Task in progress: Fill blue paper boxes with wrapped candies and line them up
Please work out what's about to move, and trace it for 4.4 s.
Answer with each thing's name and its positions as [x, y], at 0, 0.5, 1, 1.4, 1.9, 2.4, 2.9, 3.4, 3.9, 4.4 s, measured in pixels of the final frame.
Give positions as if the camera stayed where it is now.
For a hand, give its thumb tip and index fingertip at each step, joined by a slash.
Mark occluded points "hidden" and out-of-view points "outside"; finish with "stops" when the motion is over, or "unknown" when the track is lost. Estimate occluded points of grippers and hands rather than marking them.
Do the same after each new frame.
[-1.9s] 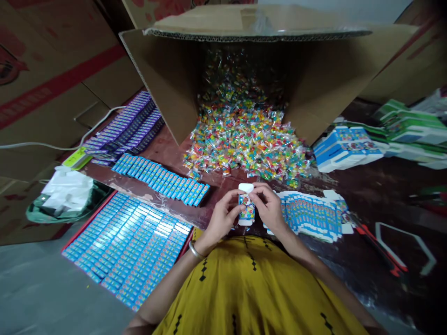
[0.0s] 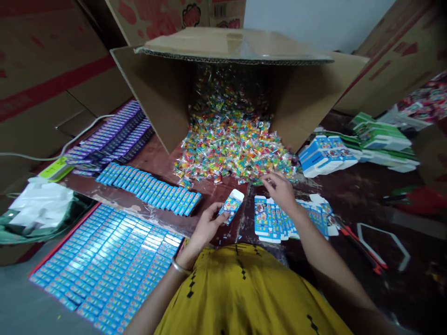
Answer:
small blue paper box: [230, 207] [236, 206] [236, 205] [236, 212] [234, 217] [236, 216] [231, 211] [227, 215] [198, 201] [198, 205]
wrapped candy: [263, 178] [241, 195] hidden hidden hidden hidden hidden hidden hidden hidden
left hand: [229, 213]/[229, 209] [238, 217]/[237, 209] [237, 214]/[231, 194] [240, 217]/[233, 202] [235, 215]/[227, 203] [236, 219]/[233, 199] [232, 210]/[227, 198] [227, 212]/[222, 202] [209, 206]/[203, 194] [257, 228]/[250, 204]
right hand: [264, 181]/[261, 182] [247, 190]/[246, 192] [241, 196]/[237, 199] [241, 204]/[238, 200] [237, 203]/[239, 202] [237, 202]/[239, 204] [230, 229]/[226, 195] [227, 229]/[223, 199] [255, 197]/[252, 188] [260, 200]/[259, 198]

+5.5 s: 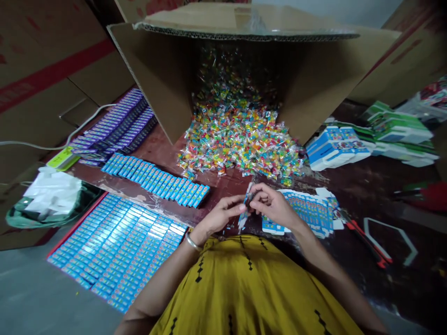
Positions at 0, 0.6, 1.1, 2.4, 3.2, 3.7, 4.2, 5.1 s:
small blue paper box: [246, 205] [241, 198] [245, 205] [245, 211] [244, 194] [247, 197] [247, 198] [243, 205]
wrapped candy: hidden hidden hidden hidden [288, 179] [267, 179] [247, 186] hidden
left hand: [249, 209]/[255, 200] [242, 200]/[242, 196] [245, 207]/[243, 193] [243, 209]/[243, 192] [239, 201]/[233, 192] [244, 207]/[243, 200] [249, 211]/[249, 198] [243, 206]/[239, 195]
right hand: [252, 205]/[249, 196] [247, 197]/[248, 201] [248, 196]/[247, 192] [246, 197]/[248, 200] [287, 183]/[292, 184] [276, 177]/[274, 171] [254, 181]/[252, 183] [246, 195]/[247, 195]

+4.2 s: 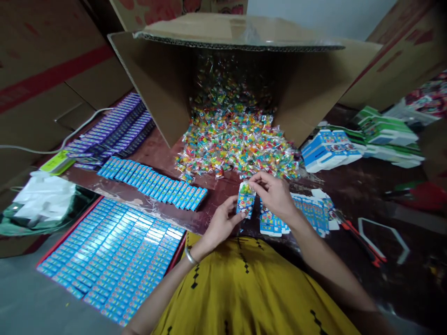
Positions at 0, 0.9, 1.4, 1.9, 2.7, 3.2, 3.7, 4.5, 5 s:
small blue paper box: [245, 200] [241, 206] [238, 209] [235, 209] [204, 197] [205, 202] stops
small blue paper box: [267, 219] [267, 219] [267, 219] [267, 219] [267, 219] [267, 219] [263, 206] [260, 201] [245, 213]
left hand: [247, 213]/[247, 200] [241, 208]/[236, 197] [238, 208]/[229, 197] [234, 207]/[231, 194] [207, 202]/[199, 197] [266, 229]/[257, 209] [264, 221]/[256, 202] [266, 215]/[253, 190] [250, 221]/[254, 204]
right hand: [252, 183]/[250, 185] [244, 197]/[245, 197] [238, 197]/[241, 195] [237, 209]/[235, 196] [261, 194]/[264, 176] [266, 199]/[262, 196] [265, 188]/[264, 187] [261, 184]/[263, 189] [250, 218]/[252, 214]

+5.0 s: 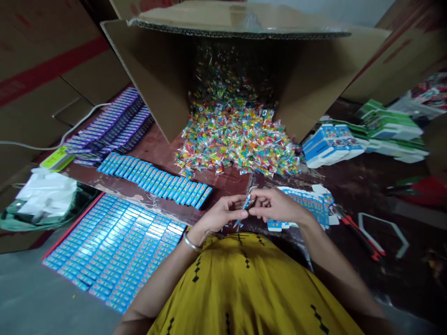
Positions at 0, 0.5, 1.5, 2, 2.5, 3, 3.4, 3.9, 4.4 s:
small blue paper box: [245, 207] [239, 195] [243, 207] [244, 209] [239, 207] [237, 209] [236, 204] [239, 202] [239, 202]
wrapped candy: hidden hidden hidden hidden hidden [247, 171] [252, 167] [239, 189] hidden
left hand: [250, 216]/[254, 199] [241, 195]/[240, 192] [243, 202]/[235, 191] [246, 208]/[242, 189] [238, 200]/[235, 193] [236, 216]/[235, 204] [235, 213]/[233, 202] [240, 205]/[240, 202] [239, 205]/[236, 192]
right hand: [250, 213]/[252, 209] [245, 194]/[248, 204] [246, 194]/[250, 193] [246, 191]/[250, 196] [242, 220]/[236, 192] [250, 175]/[249, 172] [255, 168]/[255, 171] [241, 188]/[240, 191] [241, 194]/[240, 193]

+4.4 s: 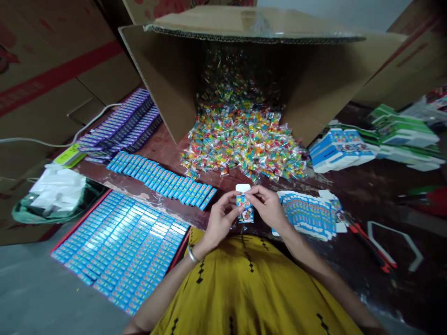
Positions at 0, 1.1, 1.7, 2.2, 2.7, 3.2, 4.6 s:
small blue paper box: [244, 205] [243, 212] [217, 200] stops
small blue paper box: [279, 222] [279, 222] [279, 222] [279, 222] [286, 209] [289, 215] [253, 199]
left hand: [244, 208]/[241, 194] [244, 210]/[242, 194] [222, 204]/[220, 194] [269, 229]/[259, 210] [283, 231]/[270, 212] [274, 226]/[266, 211] [253, 203]/[255, 198]
right hand: [247, 197]/[245, 196] [246, 195]/[249, 200] [238, 218]/[240, 185] [279, 193]/[276, 193] [277, 203]/[274, 194] [277, 203]/[275, 194] [260, 201]/[260, 194]

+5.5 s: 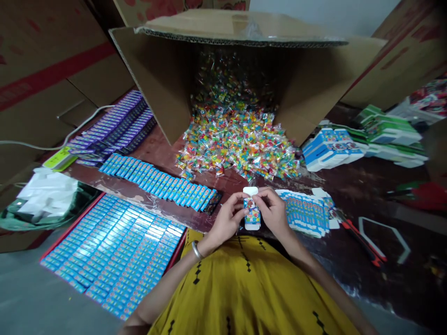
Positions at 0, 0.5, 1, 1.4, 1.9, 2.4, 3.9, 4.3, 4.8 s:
small blue paper box: [251, 208] [249, 212] [249, 212] [250, 212] [243, 200] [249, 200] [243, 211] [235, 208] [216, 197]
wrapped candy: hidden hidden hidden hidden [268, 171] [250, 188] hidden hidden hidden
left hand: [250, 210]/[249, 199] [246, 210]/[241, 199] [246, 210]/[248, 194] [248, 208]/[241, 203] [244, 207]/[243, 203] [249, 208]/[249, 201] [244, 209]/[243, 196] [237, 207]/[232, 195] [216, 200]/[215, 195]
right hand: [256, 197]/[256, 200] [251, 198]/[254, 200] [251, 196]/[254, 200] [261, 195]/[261, 187] [272, 170]/[270, 172] [252, 188]/[251, 191] [247, 196]/[249, 201] [236, 222]/[236, 195] [260, 195]/[261, 180]

